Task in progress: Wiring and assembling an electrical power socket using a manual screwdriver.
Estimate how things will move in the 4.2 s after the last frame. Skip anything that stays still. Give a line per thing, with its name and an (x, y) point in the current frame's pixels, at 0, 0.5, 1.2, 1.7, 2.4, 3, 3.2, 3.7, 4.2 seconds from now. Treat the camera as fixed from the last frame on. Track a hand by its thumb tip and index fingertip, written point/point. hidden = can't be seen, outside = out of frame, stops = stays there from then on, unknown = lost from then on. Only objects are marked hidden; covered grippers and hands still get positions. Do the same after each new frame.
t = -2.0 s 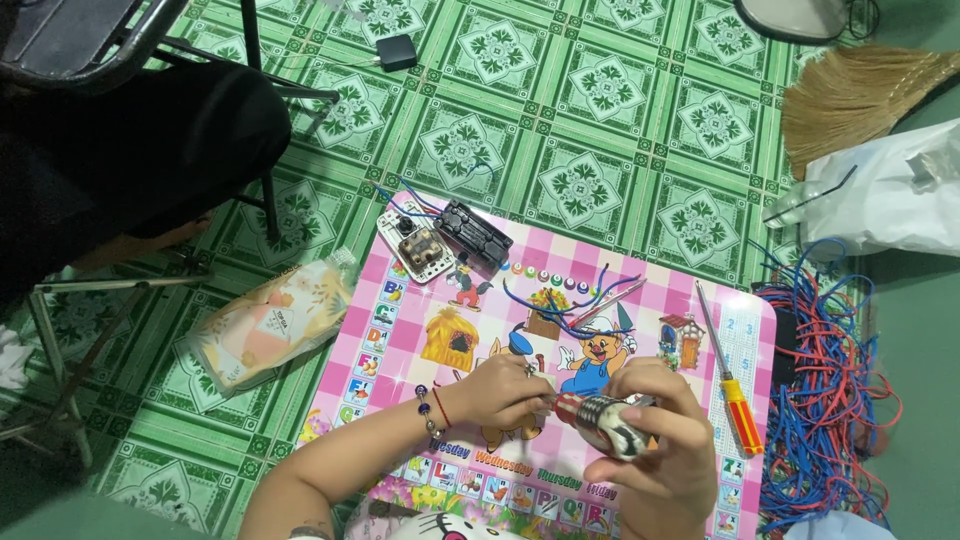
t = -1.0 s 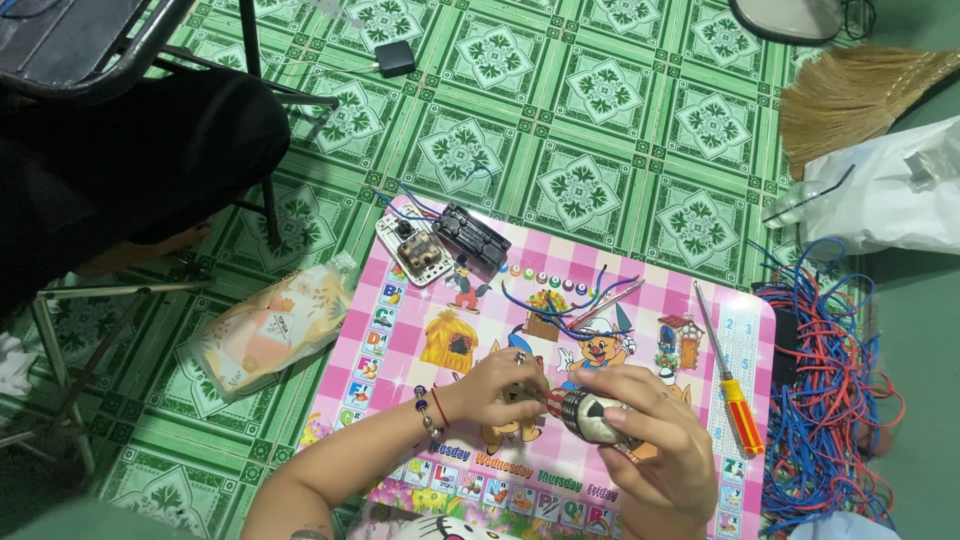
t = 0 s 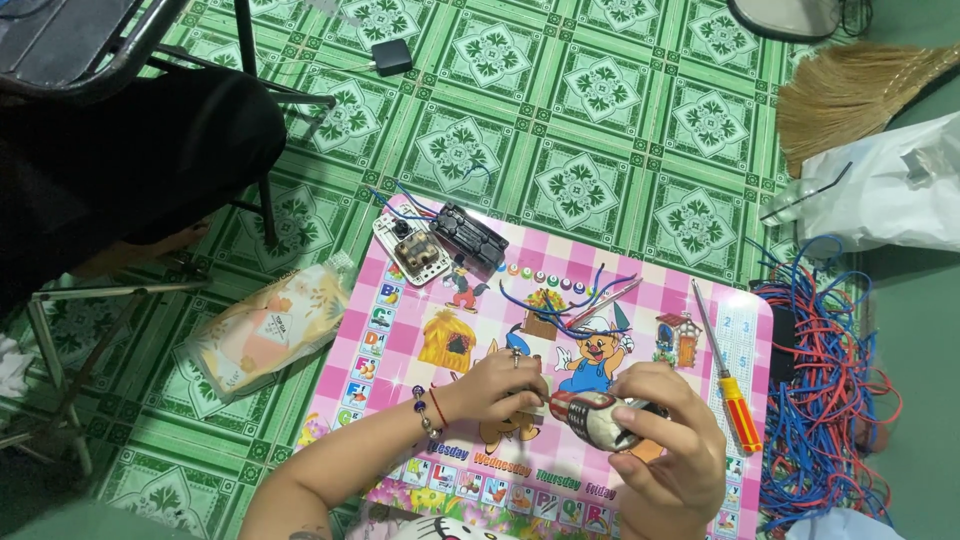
right hand: (606, 457)/(620, 416) (602, 477)/(615, 410) (578, 470)/(626, 413) (593, 445)/(616, 400) (583, 454)/(616, 425) (599, 447)/(620, 417) (601, 437)/(621, 427) (590, 443)/(616, 431) (611, 458)/(627, 434)

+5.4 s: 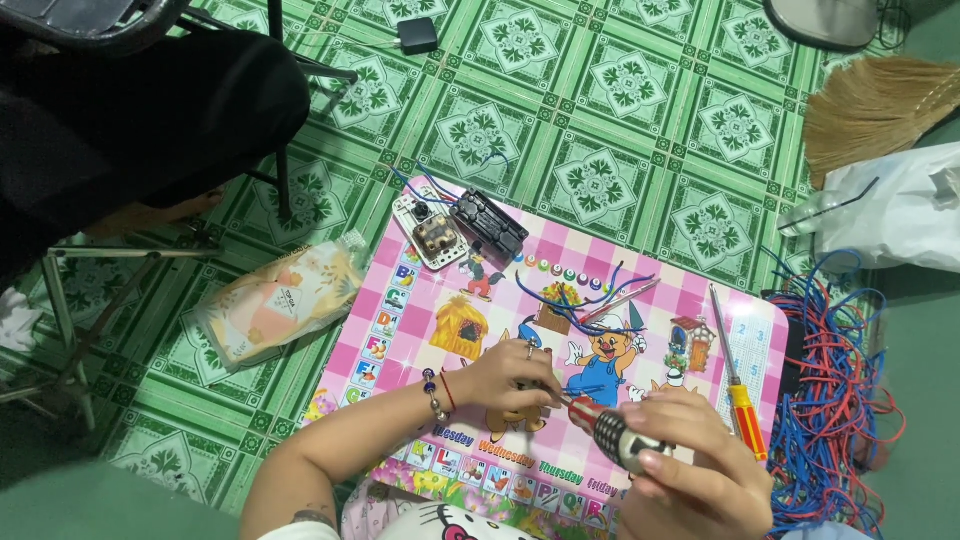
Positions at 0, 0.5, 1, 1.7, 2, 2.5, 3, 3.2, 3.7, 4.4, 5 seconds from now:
screwdriver with stars-and-stripes handle: (591, 418) (591, 413) (592, 412) (588, 410) (590, 408) (585, 409) (589, 411) (590, 408) (577, 412) (586, 399) (584, 406)
left hand: (549, 398)/(554, 397) (549, 396)/(551, 393) (550, 396)/(553, 393) (529, 377)/(545, 348) (443, 269)/(397, 214) (526, 395)/(556, 389) (538, 380)/(566, 363) (544, 397)/(571, 373) (535, 399)/(550, 390) (538, 401)/(551, 383) (537, 409)/(555, 384)
right hand: (627, 483)/(644, 458) (638, 486)/(638, 446) (614, 476)/(647, 433) (597, 466)/(645, 425) (594, 460)/(639, 418) (590, 462)/(633, 421) (591, 462)/(634, 420) (595, 461)/(625, 427) (581, 468)/(615, 441) (598, 428)/(636, 404) (569, 442)/(627, 420)

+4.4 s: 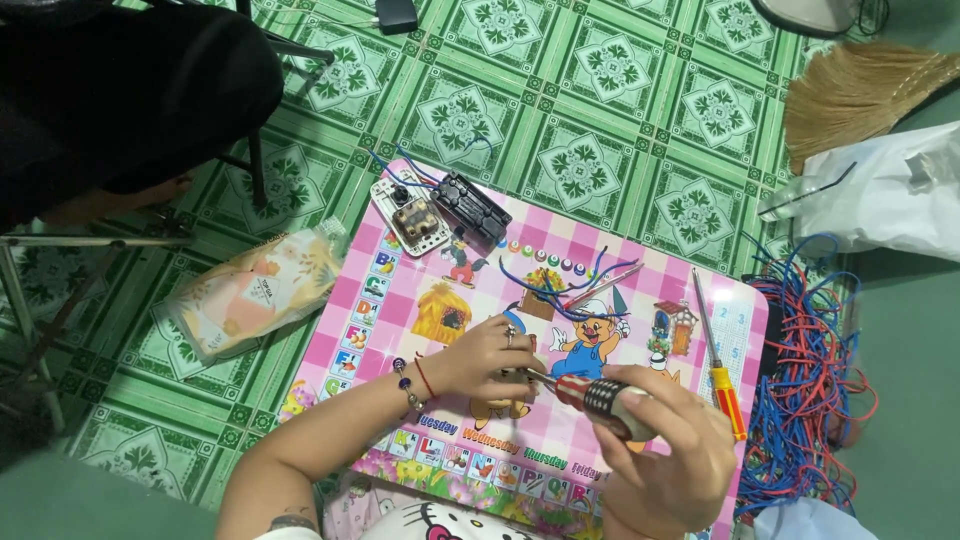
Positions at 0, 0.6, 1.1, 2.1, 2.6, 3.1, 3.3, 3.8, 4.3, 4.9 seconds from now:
screwdriver with stars-and-stripes handle: (576, 393) (573, 399) (575, 400) outside (783, 531) (765, 433) (770, 451) (700, 410) (689, 400) (689, 400)
cream power socket strip with wires: (513, 378) (512, 383) (512, 386) (523, 376) (507, 368) (478, 344) (483, 351) (481, 353) (474, 350) (467, 348)
small black electrical switch block: hidden hidden hidden (632, 417) (632, 417) (632, 417) (632, 417) (632, 417) (607, 410) (584, 399)
left hand: (527, 389)/(540, 370) (527, 396)/(545, 371) (528, 398)/(543, 373) (531, 406)/(541, 356) (500, 387)/(519, 347) (542, 410)/(547, 395) (552, 419)/(562, 409) (555, 398)/(556, 393) (552, 391)/(555, 388) (547, 391)/(547, 387)
right hand: (588, 419)/(627, 396) (559, 433)/(617, 413) (565, 418)/(625, 405) outside outside (825, 486)/(867, 528) (806, 499)/(827, 519) (685, 448)/(717, 440) (611, 424)/(603, 392) (579, 414)/(575, 380)

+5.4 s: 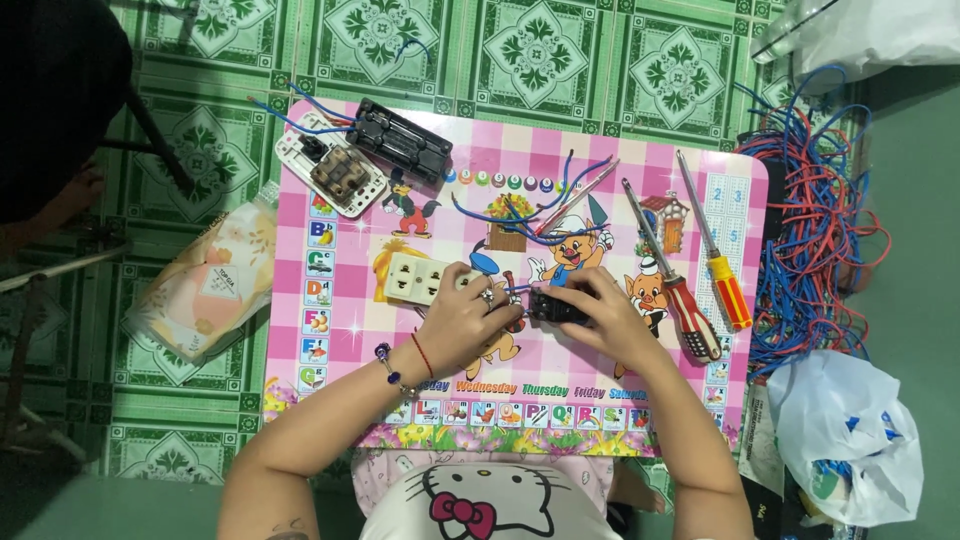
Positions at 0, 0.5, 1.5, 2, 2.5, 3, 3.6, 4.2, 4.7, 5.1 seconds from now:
small black electrical switch block: (558, 306) (558, 300) (553, 299) (553, 296) (550, 294) (547, 296) (543, 304) (541, 302) stops
left hand: (517, 310)/(516, 307) (519, 307)/(514, 305) (520, 307)/(513, 301) (519, 304)/(512, 298) (522, 302)/(510, 295) (520, 304)/(510, 300) (509, 292)/(513, 278) (508, 289)/(508, 283) (508, 289)/(507, 289) (507, 308)/(515, 280)
right hand: (556, 318)/(545, 289) (555, 313)/(547, 289) (556, 305)/(545, 286) (554, 298)/(543, 286) (549, 305)/(534, 299) (544, 306)/(541, 284) (536, 315)/(535, 291) (539, 310)/(536, 299) (535, 311)/(533, 305) (531, 313)/(531, 299)

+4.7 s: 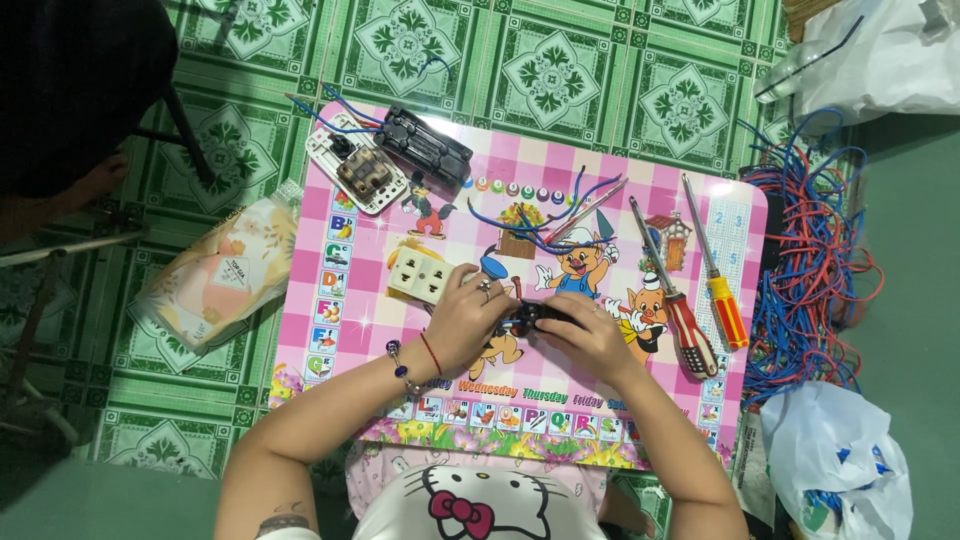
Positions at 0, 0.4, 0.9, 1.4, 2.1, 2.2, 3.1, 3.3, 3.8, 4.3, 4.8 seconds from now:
screwdriver with stars-and-stripes handle: (677, 307) (677, 307) (673, 296) (666, 275) (664, 266) (664, 264) (806, 307) (755, 359) (621, 336) (609, 335) (606, 329)
left hand: (515, 303)/(514, 303) (513, 321)/(523, 294) (525, 325)/(522, 295) stops
right hand: (540, 327)/(538, 320) (535, 330)/(536, 316) (639, 289)/(660, 275) (647, 279)/(664, 264) (661, 277)/(660, 264) (662, 278)/(664, 264) (841, 389)/(939, 375) (876, 404)/(943, 399) (665, 336)/(740, 321) (636, 333)/(697, 314) (627, 327)/(688, 309)

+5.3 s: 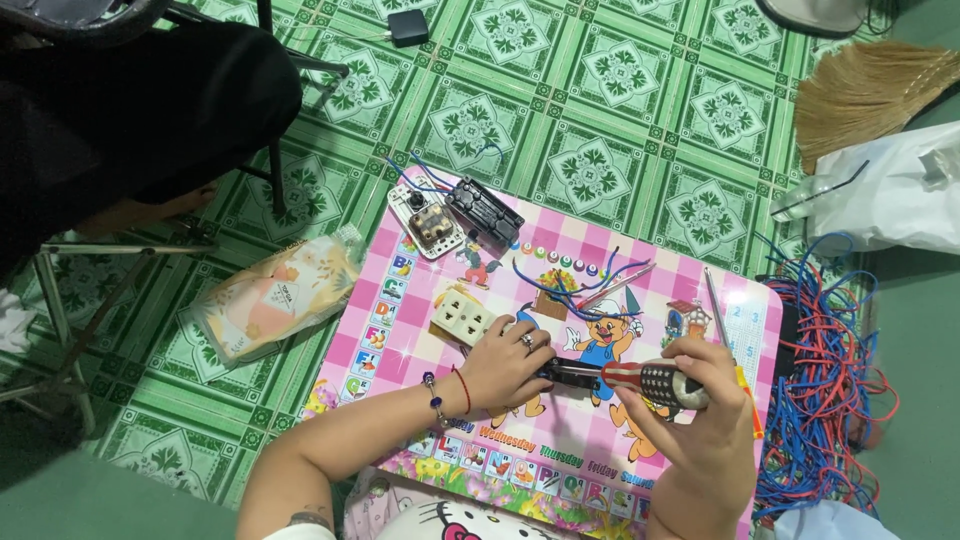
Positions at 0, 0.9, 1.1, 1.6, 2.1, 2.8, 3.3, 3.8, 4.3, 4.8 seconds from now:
screwdriver with stars-and-stripes handle: (621, 376) (616, 371) (618, 369) (617, 368) (625, 356) (633, 357) (652, 339) (658, 323) (638, 345) (643, 331)
left hand: (548, 383)/(550, 353) (545, 381)/(555, 344) (546, 381)/(553, 345) (550, 376)/(555, 346) (553, 371)/(556, 342) (556, 385)/(560, 355) (562, 378)/(568, 348) (558, 370)/(565, 340) (558, 374)/(564, 343) (562, 377)/(563, 347)
right hand: (625, 392)/(686, 358) (624, 375)/(676, 349) (632, 384)/(675, 342) (628, 387)/(676, 350) (617, 359)/(691, 347) (638, 383)/(699, 355) (656, 363)/(726, 330) (667, 343)/(740, 320) (635, 382)/(687, 372) (642, 378)/(721, 348)

